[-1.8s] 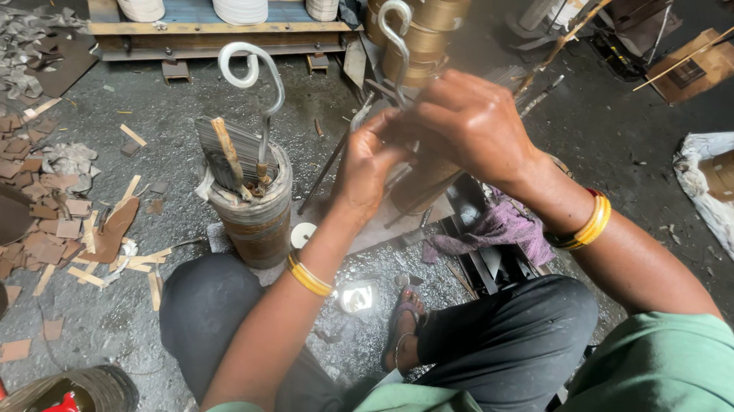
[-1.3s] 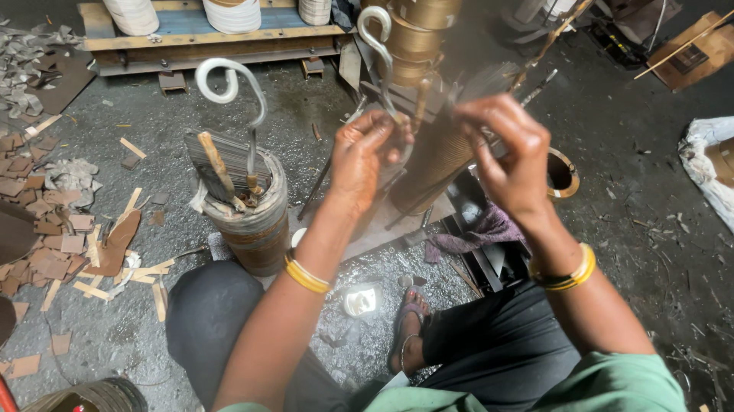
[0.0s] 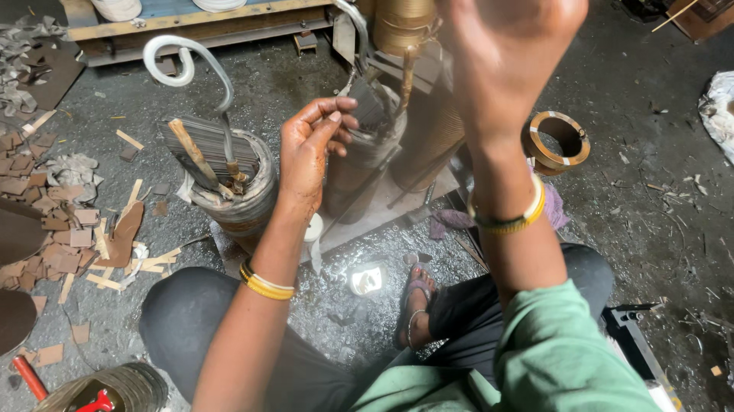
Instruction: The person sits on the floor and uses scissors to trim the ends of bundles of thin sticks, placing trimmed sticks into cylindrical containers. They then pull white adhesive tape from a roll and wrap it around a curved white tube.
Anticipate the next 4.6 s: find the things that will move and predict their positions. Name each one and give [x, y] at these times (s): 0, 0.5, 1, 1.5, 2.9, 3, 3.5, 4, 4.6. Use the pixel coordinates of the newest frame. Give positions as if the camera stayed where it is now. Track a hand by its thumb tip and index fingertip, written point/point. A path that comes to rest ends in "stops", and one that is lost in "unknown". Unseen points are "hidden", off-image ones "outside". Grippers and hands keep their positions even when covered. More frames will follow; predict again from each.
white tape roll: [312, 227] hidden hidden hidden [309, 228] [309, 228] [311, 226] [315, 218] [325, 220]
brown paper-wrapped lead: [407, 78] [407, 78] [407, 78] [407, 78] [407, 78] [407, 78] [407, 78] [407, 78] [403, 106]
left hand: [339, 116]/[353, 105] [345, 159]/[356, 157] [354, 170]/[358, 155] [342, 195]/[347, 185] [321, 247]/[317, 215] [317, 248]/[315, 216] [311, 243]/[317, 213] [301, 238]/[324, 209] [328, 244]/[330, 198]
right hand: [431, 3]/outside [397, 121]/[419, 101] [381, 145]/[403, 122] [379, 151]/[400, 131] [371, 241]/[385, 214] [377, 211]/[405, 183] [389, 167]/[397, 157] [387, 134]/[410, 113] [390, 81]/[384, 78]

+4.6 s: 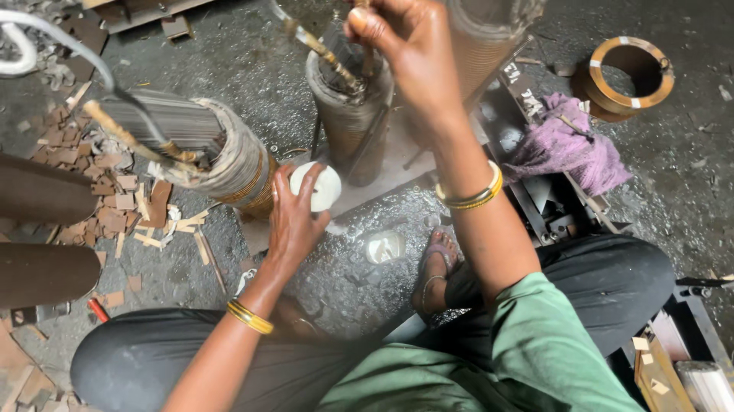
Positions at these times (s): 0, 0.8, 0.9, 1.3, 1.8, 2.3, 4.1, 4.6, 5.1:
white tape roll: [315, 187] [344, 150] [339, 150] [335, 151] [335, 154] [337, 153] hidden hidden hidden
brown paper-wrapped lead: [367, 51] [367, 31] [374, 37] [393, 100] [395, 86] stops
left hand: [324, 211]/[320, 162] [344, 178]/[347, 128] [341, 180]/[343, 128] [339, 178]/[340, 127] [338, 184]/[346, 138] [336, 181]/[348, 135] unknown
right hand: [354, 17]/[350, 15] outside outside [423, 76]/[419, 58] [376, 255]/[378, 227] [387, 263]/[368, 231] unknown

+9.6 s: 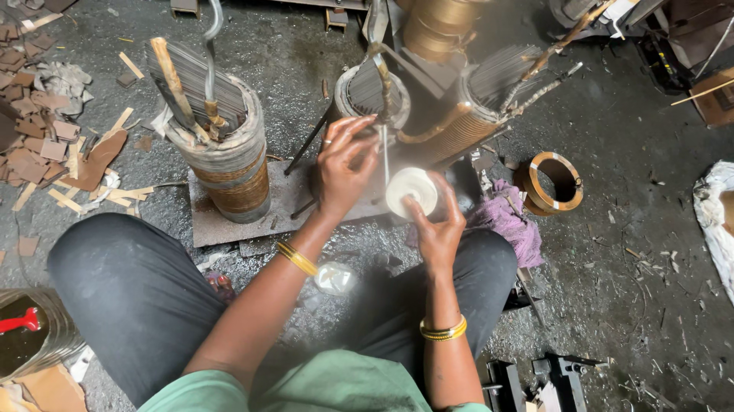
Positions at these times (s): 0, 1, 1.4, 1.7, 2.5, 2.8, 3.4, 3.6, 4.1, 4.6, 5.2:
white tape roll: [412, 193] [417, 201] [423, 202] [422, 204] [376, 192] [353, 175] [341, 133] [342, 125] [355, 107] [415, 184] [335, 150]
hooked silver-white wire: [374, 23] [374, 23] [374, 23] [374, 23] [374, 23] [374, 23] [329, 214] [348, 198] stops
left hand: [374, 150]/[377, 137] [375, 135]/[371, 116] [373, 136]/[370, 117] [381, 134]/[372, 120] [351, 183]/[339, 154] [340, 183]/[349, 178] [329, 134]/[328, 119] [332, 129]/[329, 110] [334, 128]/[308, 90] [381, 212]/[388, 187] [334, 157]/[326, 141]
right hand: [407, 200]/[429, 175] [412, 209]/[435, 182] [419, 212]/[442, 183] [419, 213]/[442, 185] [374, 197]/[392, 169] [363, 185]/[372, 154] [372, 222]/[329, 178] [381, 144]/[360, 114] [367, 131]/[333, 84] [411, 196]/[434, 162] [396, 152]/[389, 112]

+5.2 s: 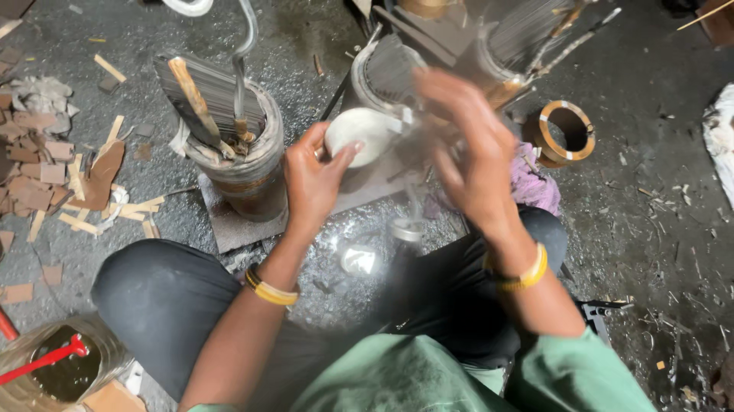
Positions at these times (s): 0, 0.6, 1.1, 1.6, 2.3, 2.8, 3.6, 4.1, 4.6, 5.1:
white tape roll: [358, 137] [444, 173] [363, 144] [436, 192] [443, 129] [336, 171] [331, 171] [442, 226] [391, 118] [330, 204]
left hand: [358, 145]/[347, 129] [405, 186]/[412, 160] [364, 159]/[357, 135] [422, 204]/[427, 173] [387, 138]/[377, 91] [353, 179]/[349, 163] [343, 179]/[343, 154] [420, 249]/[426, 204] [372, 136]/[368, 91] [345, 214]/[345, 182]
right hand: [435, 137]/[429, 95] [439, 187]/[455, 150] [413, 155]/[421, 108] [431, 197]/[453, 169] [435, 149]/[456, 98] [427, 173]/[434, 154] [431, 182]/[440, 158] [437, 235]/[469, 198] [400, 142]/[405, 69] [420, 218]/[424, 207]

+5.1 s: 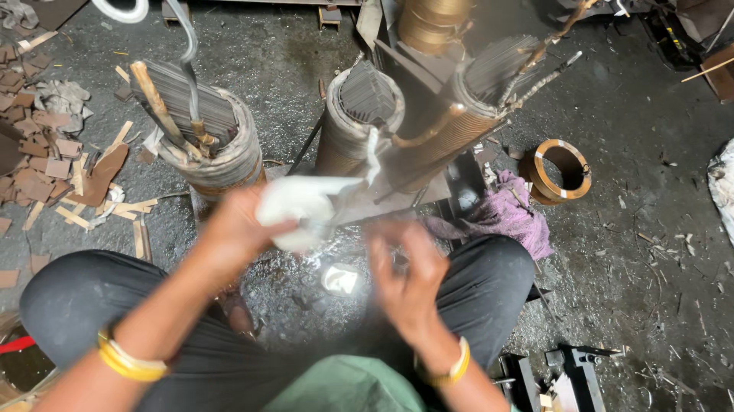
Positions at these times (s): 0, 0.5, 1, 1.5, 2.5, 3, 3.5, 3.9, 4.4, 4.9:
white tape roll: [295, 213] [428, 239] [290, 139] [331, 277] [256, 183] [394, 265] [294, 138] [335, 272] [372, 170] [228, 187]
left hand: [307, 223]/[313, 193] [335, 215]/[346, 182] [292, 159]/[286, 118] [342, 285]/[353, 268] [271, 200]/[271, 166] [332, 285]/[345, 226] [271, 160]/[265, 116] [337, 295]/[352, 254] [284, 159]/[283, 82] [244, 200]/[254, 161]
right hand: [376, 232]/[378, 221] [415, 243]/[450, 201] [324, 168]/[330, 73] [333, 297]/[355, 251] [379, 200]/[389, 181] [382, 273]/[423, 228] [300, 165]/[306, 73] [344, 294]/[376, 250] [393, 220]/[415, 151] [365, 217]/[371, 199]

